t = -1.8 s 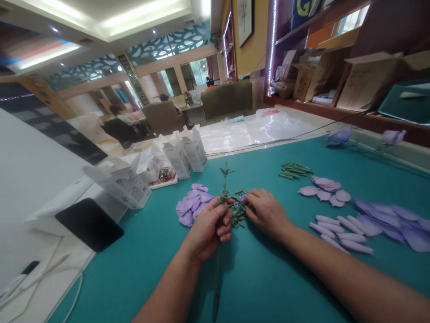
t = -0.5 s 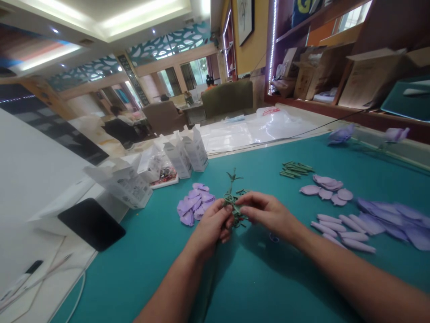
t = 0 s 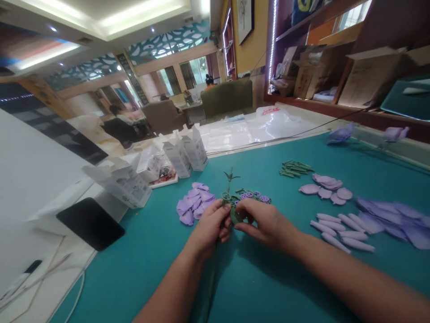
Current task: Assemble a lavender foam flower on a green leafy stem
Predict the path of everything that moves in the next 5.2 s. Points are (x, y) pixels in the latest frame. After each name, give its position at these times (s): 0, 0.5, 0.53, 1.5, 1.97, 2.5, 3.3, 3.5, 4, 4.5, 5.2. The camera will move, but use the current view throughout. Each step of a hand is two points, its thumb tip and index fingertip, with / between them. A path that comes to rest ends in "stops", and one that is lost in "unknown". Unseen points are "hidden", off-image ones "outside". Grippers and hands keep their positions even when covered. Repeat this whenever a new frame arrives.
green leafy flower stem: (220, 240) (222, 241) (222, 241) (224, 242) (225, 243) (228, 245) (227, 243) (227, 243) (218, 242) (216, 237) (218, 237)
small green plastic calyx cup: (234, 214) (241, 204) (242, 205) (240, 201) (239, 204) (240, 207) (239, 202) (238, 202) (227, 204) stops
left hand: (235, 204)/(229, 212) (239, 205)/(234, 212) (239, 205)/(236, 211) (233, 200)/(240, 212) (233, 202)/(242, 218) (239, 210)/(243, 222) (234, 200)/(246, 216) (232, 200)/(246, 215) (225, 196)/(237, 208) (223, 195)/(231, 199) (225, 196)/(235, 199)
right hand: (239, 220)/(240, 221) (246, 206)/(243, 210) (247, 204)/(244, 208) (249, 199)/(245, 202) (248, 203)/(243, 205) (247, 204)/(242, 207) (248, 197)/(240, 197) (248, 197)/(240, 196) (260, 188)/(253, 188) (254, 195)/(250, 194) (242, 209)/(239, 208)

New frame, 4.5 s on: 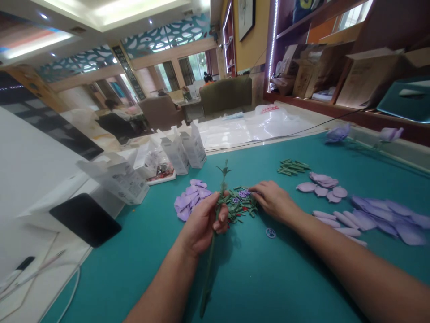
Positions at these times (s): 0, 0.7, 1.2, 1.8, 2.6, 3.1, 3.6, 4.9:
green leafy flower stem: (214, 233) (216, 233) (216, 234) (214, 235) (217, 237) (217, 236) (217, 237) (222, 239)
small green plastic calyx cup: (222, 198) (224, 200) (225, 201) (224, 201) (231, 204) (230, 204) (230, 205) (235, 208)
green star-shaped sepal piece: hidden hidden hidden (246, 187) (232, 197) (232, 198) (232, 198) (238, 203)
left hand: (221, 191)/(229, 196) (224, 192)/(233, 196) (224, 193)/(234, 196) (225, 193)/(231, 198) (234, 200)/(231, 204) (231, 197)/(228, 207) (232, 198)/(228, 208) (237, 202)/(232, 213)
right hand: (252, 193)/(248, 192) (240, 206)/(237, 206) (241, 204)/(242, 207) (249, 192)/(245, 190) (245, 199)/(242, 202) (244, 199)/(242, 204) (244, 200)/(243, 205) (247, 199)/(247, 207)

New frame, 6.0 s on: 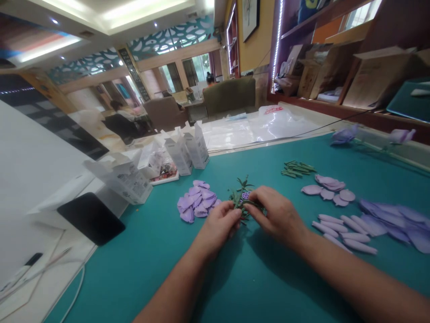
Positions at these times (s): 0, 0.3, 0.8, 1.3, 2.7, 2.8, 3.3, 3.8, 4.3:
green star-shaped sepal piece: (241, 203) (239, 202) (232, 199) (243, 201) (240, 201) stops
left hand: (244, 210)/(241, 213) (243, 209)/(242, 215) (232, 197)/(236, 209) (249, 210)/(246, 219) (245, 208)/(241, 213) (242, 203)/(238, 212) (236, 198)/(232, 209) (238, 202)/(236, 212) (239, 205)/(238, 215)
right hand: (247, 202)/(251, 208) (245, 209)/(241, 210) (254, 193)/(247, 195) (248, 191)/(245, 195) (243, 199)/(245, 199) (242, 201)/(245, 200) (241, 205)/(242, 203) (240, 207)/(237, 201) (246, 197)/(241, 196)

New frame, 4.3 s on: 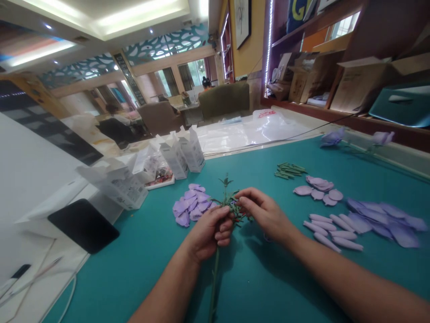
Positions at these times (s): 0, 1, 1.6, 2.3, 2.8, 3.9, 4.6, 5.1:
small green plastic calyx cup: (232, 209) (228, 211) (222, 209) (217, 208) (219, 202) hidden hidden hidden
green star-shaped sepal piece: (232, 204) (230, 207) (223, 206) (218, 207) (219, 200) (221, 203) (227, 204) (228, 205)
lavender foam bud: hidden hidden hidden hidden hidden (287, 218) (239, 200) (239, 202)
left hand: (233, 207)/(232, 217) (229, 204)/(230, 219) (225, 207)/(226, 215) (222, 205)/(223, 214) (222, 197)/(223, 211) (220, 199)/(215, 215) (228, 206)/(220, 215) (230, 207)/(222, 216)
right hand: (239, 200)/(235, 199) (242, 201)/(240, 204) (239, 203)/(236, 207) (242, 199)/(234, 203) (257, 186)/(249, 188) (284, 219)/(295, 226) (235, 201)/(234, 199) (233, 204)/(234, 203)

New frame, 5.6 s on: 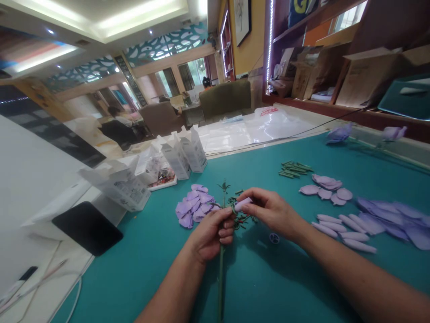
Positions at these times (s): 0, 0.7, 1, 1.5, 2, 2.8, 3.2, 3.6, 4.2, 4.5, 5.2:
green leafy flower stem: (222, 248) (223, 248) (226, 249) (226, 249) (229, 244) (225, 242) (226, 241) (226, 240) (226, 244) stops
lavender foam bud: (243, 204) (243, 208) (243, 204) (245, 204) (244, 203) (238, 198) stops
small lavender foam petal: (309, 190) (309, 190) (309, 190) (309, 190) (309, 190) (309, 190) (309, 190) (309, 190) (287, 187) (282, 191) (275, 187)
left hand: (236, 208)/(229, 219) (236, 209)/(230, 223) (234, 208)/(233, 219) (231, 208)/(234, 217) (239, 208)/(231, 220) (227, 204)/(230, 216) stops
right hand: (239, 206)/(238, 205) (239, 209)/(239, 213) (239, 208)/(237, 207) (240, 206)/(239, 207) (239, 207)/(239, 206) (317, 172)/(311, 175) (354, 185)/(351, 183) (352, 188)/(346, 182) (292, 185)/(289, 186) (287, 188)/(284, 190) (276, 190)/(275, 191)

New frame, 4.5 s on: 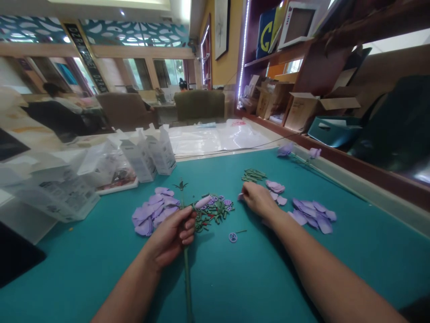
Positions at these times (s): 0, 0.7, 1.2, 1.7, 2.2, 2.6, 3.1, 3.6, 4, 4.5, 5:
green leafy flower stem: (185, 250) (185, 251) (185, 251) (186, 252) (186, 253) (191, 252) (191, 252) (192, 252) (194, 253) stops
small lavender foam petal: (242, 196) (236, 191) (233, 194) (232, 195) (229, 204) (221, 219) (210, 224) (207, 224) (211, 218) (210, 210) (210, 212)
right hand: (246, 193)/(244, 194) (236, 194)/(236, 195) (230, 196)/(233, 199) (233, 196)/(228, 196) (223, 210)/(225, 206) (211, 231)/(219, 233) (200, 229)/(206, 223) (202, 219)/(209, 218) (206, 215)/(214, 220) (210, 209)/(214, 217) (211, 211)/(213, 217)

